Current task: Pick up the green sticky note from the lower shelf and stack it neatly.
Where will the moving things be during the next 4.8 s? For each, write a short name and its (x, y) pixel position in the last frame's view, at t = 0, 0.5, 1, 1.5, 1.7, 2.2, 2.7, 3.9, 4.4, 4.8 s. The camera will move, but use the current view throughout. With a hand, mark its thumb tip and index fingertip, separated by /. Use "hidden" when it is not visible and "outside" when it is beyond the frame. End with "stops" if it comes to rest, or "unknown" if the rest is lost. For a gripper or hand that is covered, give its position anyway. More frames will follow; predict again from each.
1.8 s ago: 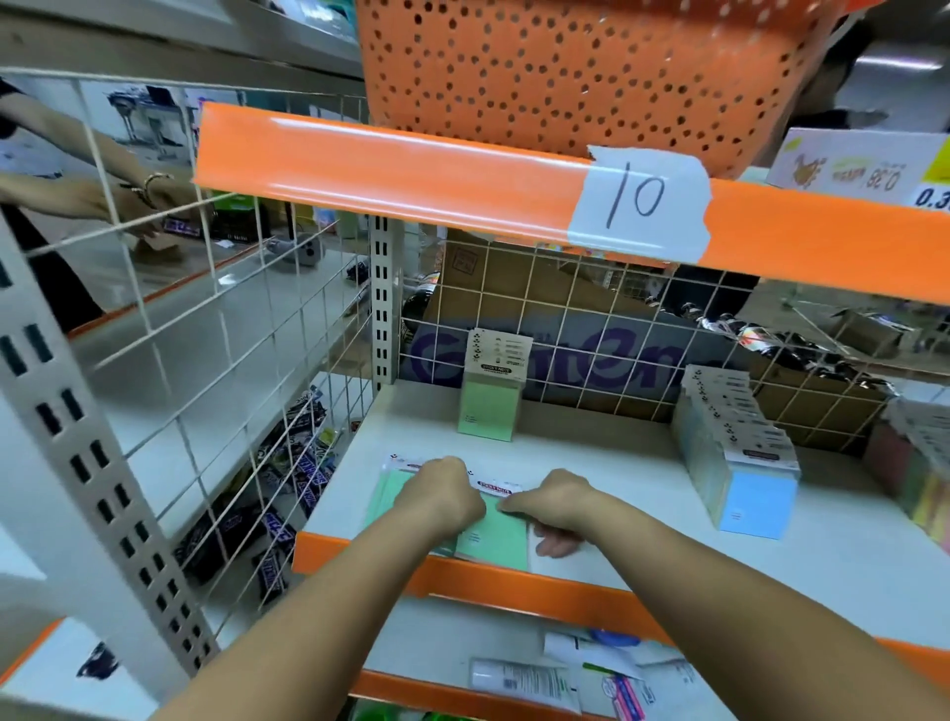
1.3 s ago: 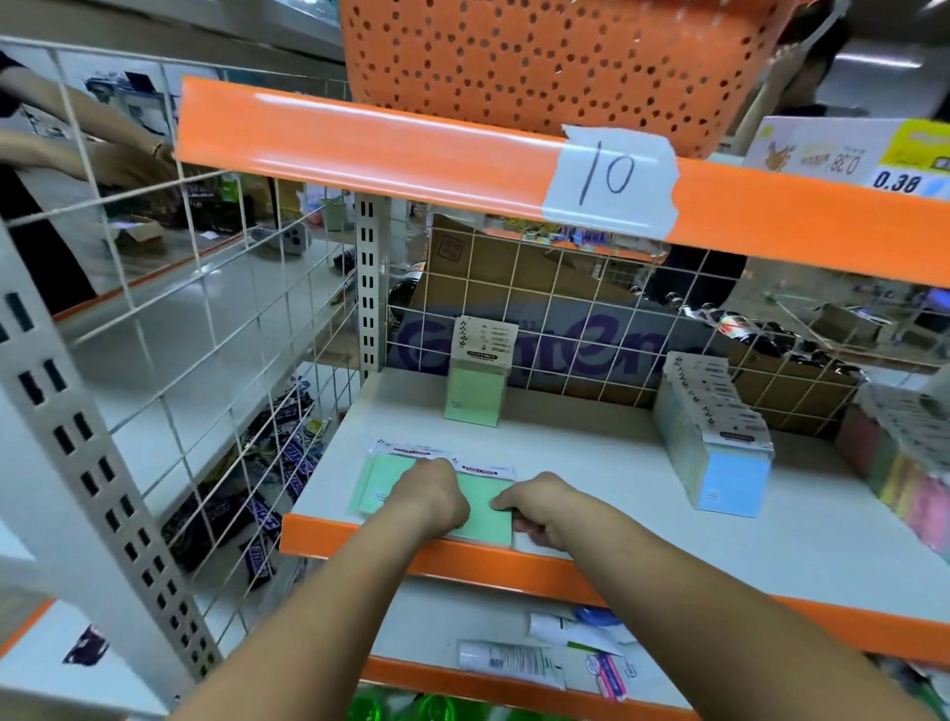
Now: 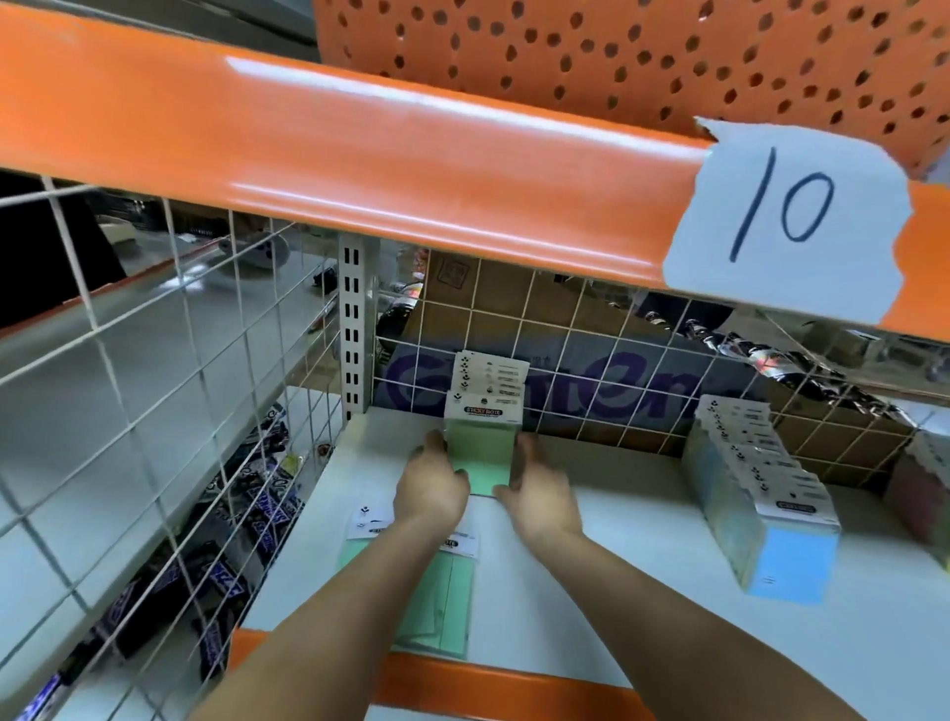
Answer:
green sticky note pack: (423, 595) (423, 595) (423, 595) (423, 595) (423, 595) (395, 621) (417, 585) (475, 471) (479, 456) (478, 454)
left hand: (454, 468)/(443, 449) (450, 467)/(437, 454) (457, 469)/(442, 448) (387, 470)/(382, 462) (379, 505)/(368, 516) (395, 571)/(350, 569) (393, 553)/(365, 551) (420, 501)/(427, 478) (430, 477)/(424, 473) (425, 471)/(422, 469)
right hand: (503, 484)/(511, 434) (499, 479)/(519, 449) (493, 478)/(506, 462) (505, 509)/(502, 495) (475, 537)/(472, 543) (422, 594)/(468, 597) (413, 595)/(451, 549) (496, 509)/(507, 474) (493, 493)/(505, 475) (493, 487)/(507, 476)

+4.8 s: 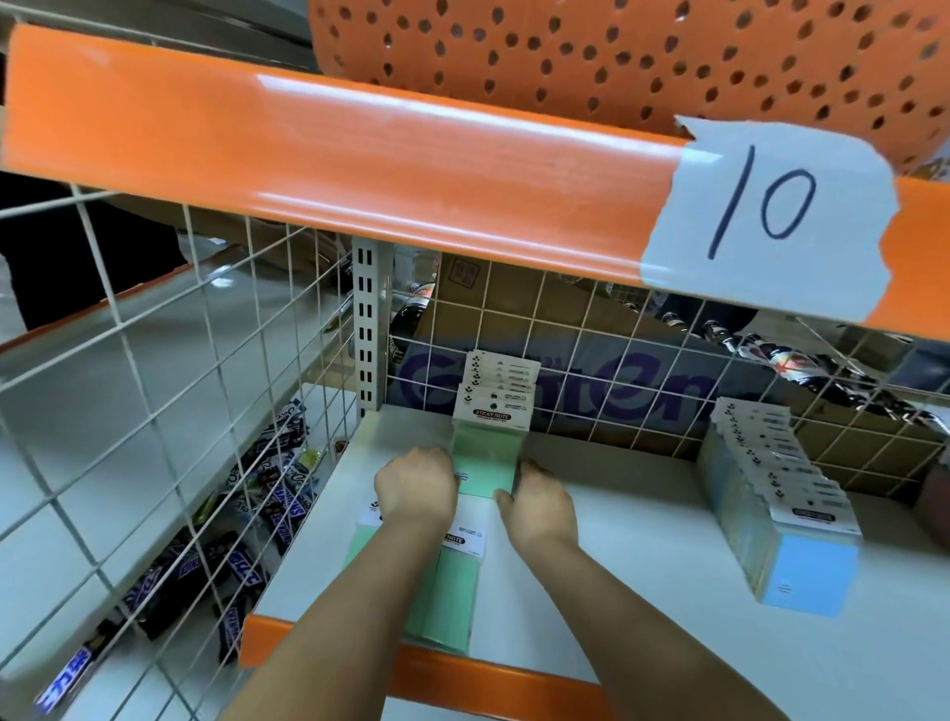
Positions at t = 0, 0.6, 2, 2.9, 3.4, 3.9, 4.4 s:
green sticky note pack: (450, 592) (450, 592) (446, 563) (491, 462) stops
left hand: (435, 468)/(432, 466) (438, 477)/(430, 469) (409, 581)/(389, 541) (465, 499)/(458, 473) (452, 490)/(446, 477) (439, 486)/(456, 485) (411, 480)/(411, 451)
right hand: (502, 485)/(516, 475) (507, 501)/(520, 486) (444, 597)/(475, 586) (512, 481)/(521, 470) (504, 489)/(517, 481) (498, 484)/(517, 489) (524, 505)/(526, 488)

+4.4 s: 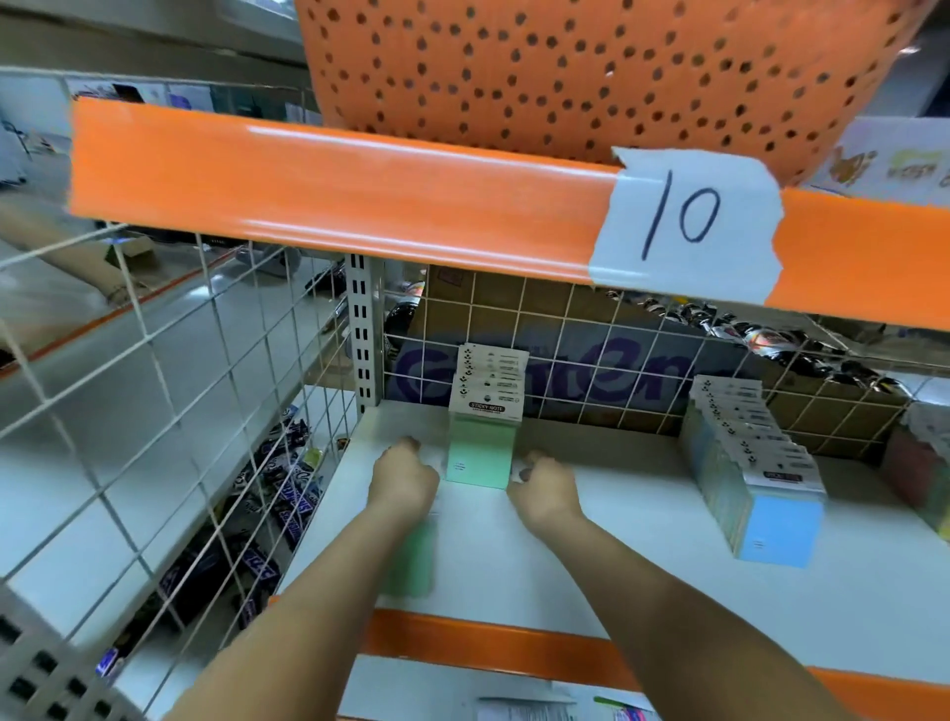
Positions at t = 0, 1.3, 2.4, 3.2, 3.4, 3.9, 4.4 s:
green sticky note pack: (411, 559) (403, 528) (482, 460) (480, 451) stops
left hand: (413, 468)/(411, 442) (398, 545)/(342, 515) (449, 490)/(441, 451) (459, 476)/(442, 451) stops
right hand: (519, 485)/(520, 469) (409, 574)/(437, 534) (501, 487)/(514, 461) (493, 484)/(508, 469) stops

